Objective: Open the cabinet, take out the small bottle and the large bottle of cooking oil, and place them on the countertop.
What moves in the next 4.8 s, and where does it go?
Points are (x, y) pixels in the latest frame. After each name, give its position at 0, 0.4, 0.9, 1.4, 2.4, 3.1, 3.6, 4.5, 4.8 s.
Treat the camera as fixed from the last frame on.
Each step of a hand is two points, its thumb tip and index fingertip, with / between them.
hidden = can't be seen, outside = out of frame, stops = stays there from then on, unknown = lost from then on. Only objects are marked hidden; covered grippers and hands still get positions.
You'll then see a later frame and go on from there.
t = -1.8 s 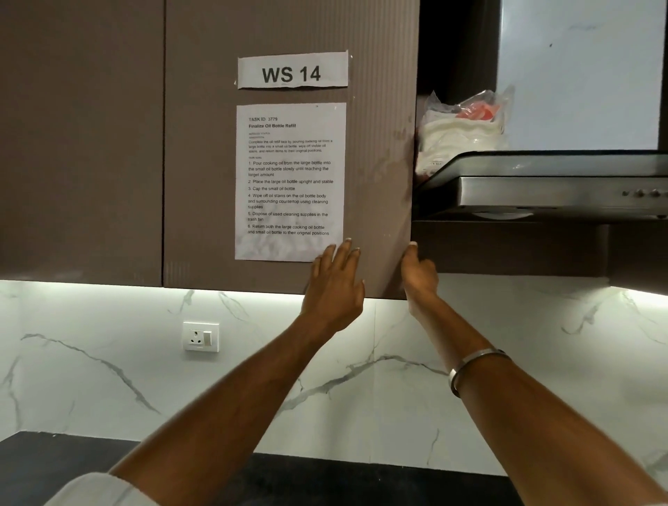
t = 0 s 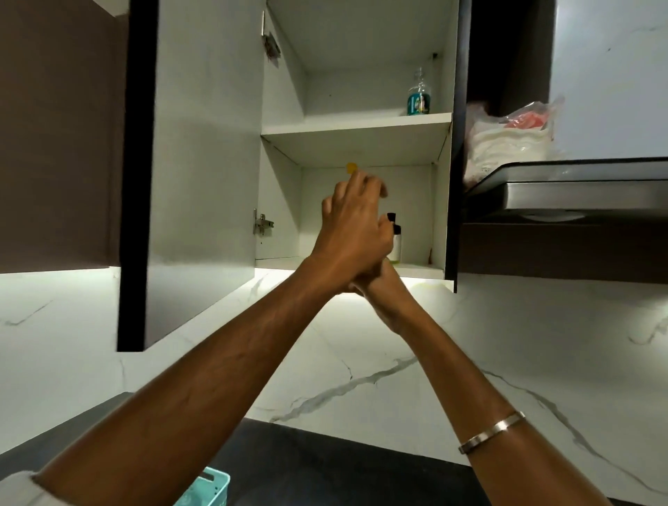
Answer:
small glass bottle: (395, 246) (395, 246) (395, 246) (388, 249) (389, 238) (382, 327) (381, 433) outside outside
black dispenser cap: (394, 224) (394, 224) (394, 224) (390, 226) (391, 210) (383, 295) (385, 400) outside outside
left hand: (387, 212)/(386, 188) (367, 232)/(367, 222) (370, 241)/(370, 244) (372, 242)/(372, 246) (377, 232)/(382, 245) (368, 321)/(373, 328) (370, 428)/(377, 431) outside outside
right hand: (335, 264)/(335, 251) (385, 245)/(379, 238) (386, 243)/(401, 234) (372, 249)/(391, 248) (374, 237)/(389, 240) (361, 324)/(382, 313) (366, 430)/(390, 415) outside outside

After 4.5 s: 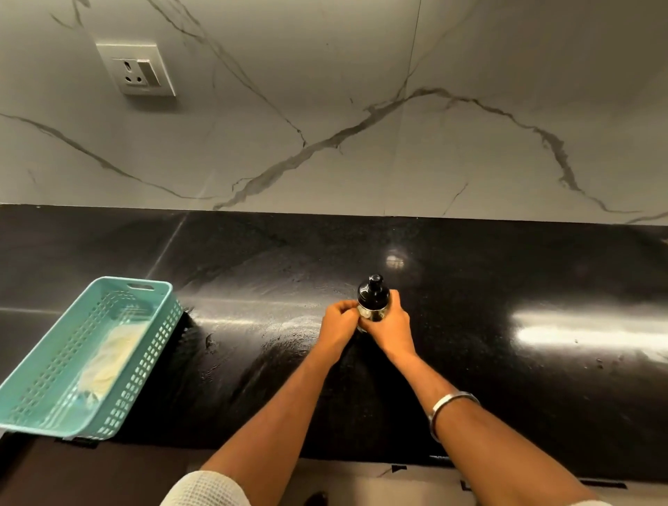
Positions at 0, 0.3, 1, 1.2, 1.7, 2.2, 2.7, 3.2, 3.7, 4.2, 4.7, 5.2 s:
large plastic oil bottle: outside outside outside outside outside outside outside outside outside hidden outside (278, 149)
left hand: (357, 321)/(369, 314) (359, 324)/(371, 315) (351, 290)/(346, 270) (352, 263)/(347, 239) outside outside outside outside outside unknown
right hand: (355, 317)/(374, 299) (355, 320)/(376, 300) (388, 292)/(401, 252) (383, 262)/(397, 218) (368, 12)/outside outside outside outside outside outside (240, 4)/outside (257, 242)/(304, 194)

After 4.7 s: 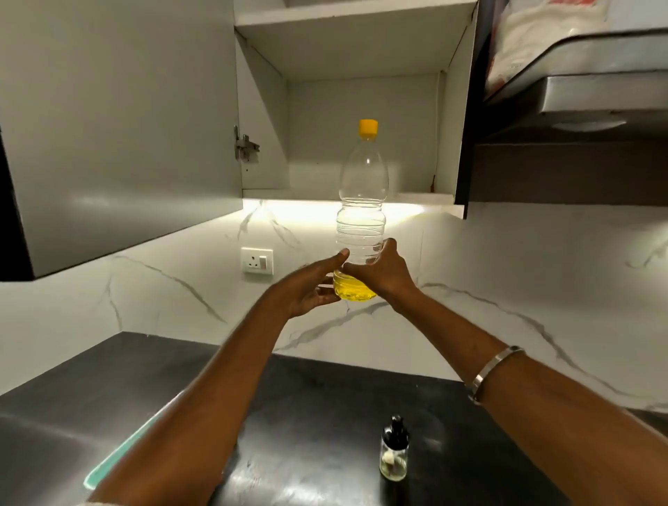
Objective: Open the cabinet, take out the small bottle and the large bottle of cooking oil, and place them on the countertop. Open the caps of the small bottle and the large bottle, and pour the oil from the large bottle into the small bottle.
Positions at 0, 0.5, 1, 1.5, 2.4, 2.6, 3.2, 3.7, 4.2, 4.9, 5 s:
black dispenser cap: (396, 433) (396, 433) (396, 433) (396, 433) (396, 433) (396, 433) (396, 432) (396, 433) (393, 430) (437, 461) (439, 475)
large plastic oil bottle: (361, 214) (339, 309) (328, 382) (325, 403) (327, 409) stops
yellow bottle cap: (368, 125) (341, 246) (326, 334) (327, 358) stops
left hand: (349, 254)/(352, 268) (340, 356)/(331, 342) (336, 427)/(324, 400) (331, 447)/(322, 420) (347, 486)/(335, 472) (386, 480)/(369, 459) (408, 462)/(389, 437) stops
right hand: (339, 262)/(371, 249) (320, 359)/(349, 335) (314, 426)/(336, 399) (313, 449)/(332, 422) (358, 450)/(362, 417) (377, 420)/(372, 394) (382, 437)/(397, 425) (380, 441)/(380, 425) (401, 447)/(383, 428) (444, 477)/(432, 451) (447, 495)/(435, 462)

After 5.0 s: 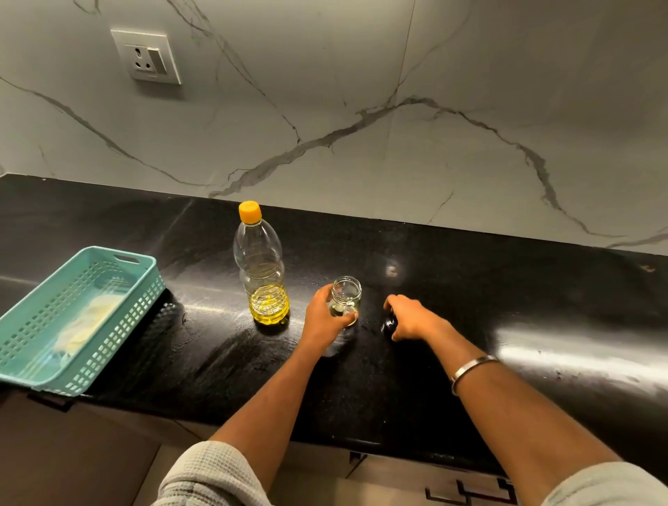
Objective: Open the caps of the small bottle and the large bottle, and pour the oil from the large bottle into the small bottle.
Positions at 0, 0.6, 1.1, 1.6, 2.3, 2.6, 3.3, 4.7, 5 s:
yellow bottle cap: (249, 209) (249, 209) (249, 209) (251, 209) (252, 209) (251, 209) (279, 201) (292, 298) (292, 298)
left hand: (357, 315)/(339, 288) (315, 327)/(306, 310) (271, 312)/(232, 307) (285, 272)/(254, 253) (282, 271)/(258, 256) (283, 272)/(258, 255) (281, 272)/(258, 256) (268, 286)/(253, 257) (278, 286)/(262, 256)
right hand: (394, 339)/(387, 310) (370, 260)/(350, 237) (241, 209)/(251, 191) (237, 215)/(252, 202) (238, 222)/(231, 200) (248, 220)/(237, 193) (276, 199)/(277, 197) (287, 268)/(277, 264) (308, 249)/(296, 243)

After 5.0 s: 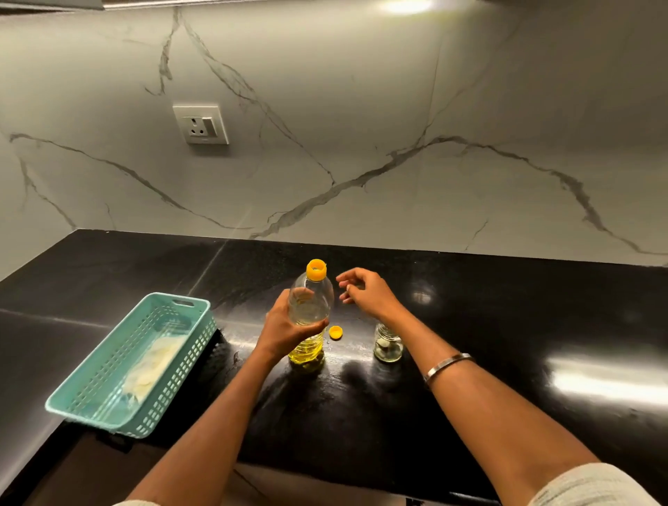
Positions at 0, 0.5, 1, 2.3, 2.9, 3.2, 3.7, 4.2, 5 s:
left hand: (326, 325)/(309, 296) (334, 329)/(322, 298) (341, 338)/(328, 305) (333, 340)/(331, 304) (330, 335)/(333, 299) (328, 331)/(334, 298) (329, 328)/(336, 296) (323, 325)/(336, 293) (322, 320)/(337, 292)
right hand: (352, 287)/(340, 281) (427, 302)/(410, 288) (392, 349)/(397, 317) (384, 343)/(392, 318) stops

